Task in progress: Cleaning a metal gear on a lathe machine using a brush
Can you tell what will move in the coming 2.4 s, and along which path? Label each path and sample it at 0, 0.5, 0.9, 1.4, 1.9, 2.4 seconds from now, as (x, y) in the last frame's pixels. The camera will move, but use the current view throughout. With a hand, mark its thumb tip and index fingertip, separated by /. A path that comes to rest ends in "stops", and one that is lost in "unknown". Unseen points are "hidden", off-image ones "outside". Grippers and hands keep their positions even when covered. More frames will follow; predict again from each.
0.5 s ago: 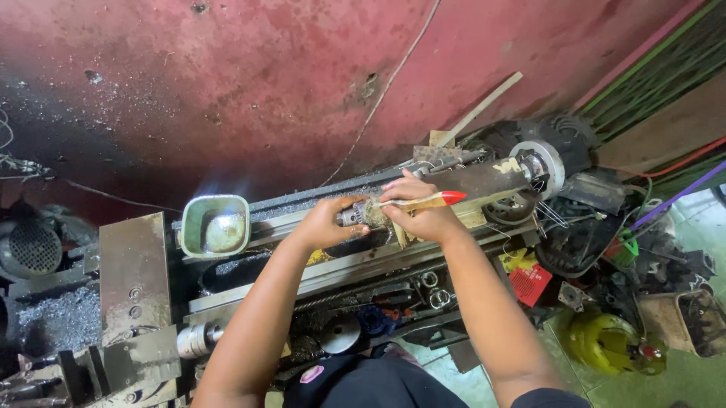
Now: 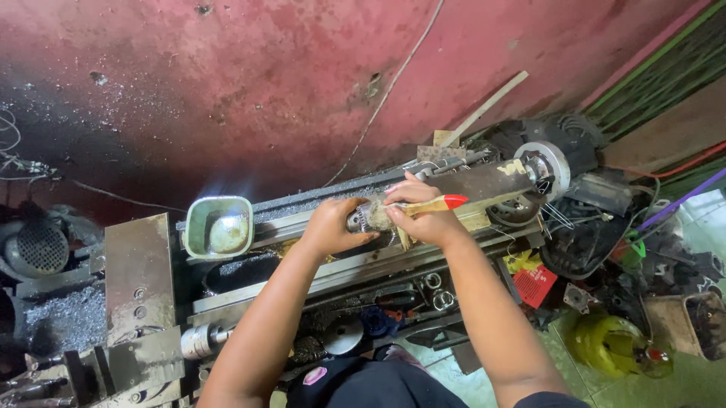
small metal gear: (362, 218) (363, 217) (379, 216) (376, 218) stops
left hand: (374, 237)/(367, 204) (374, 236)/(367, 213) (384, 237)/(384, 196) (371, 229)/(376, 197) stops
right hand: (386, 211)/(387, 205) (390, 207)/(391, 201) (393, 209)/(392, 203) (390, 212)/(392, 209) (396, 203)/(397, 203) (396, 199)/(393, 197)

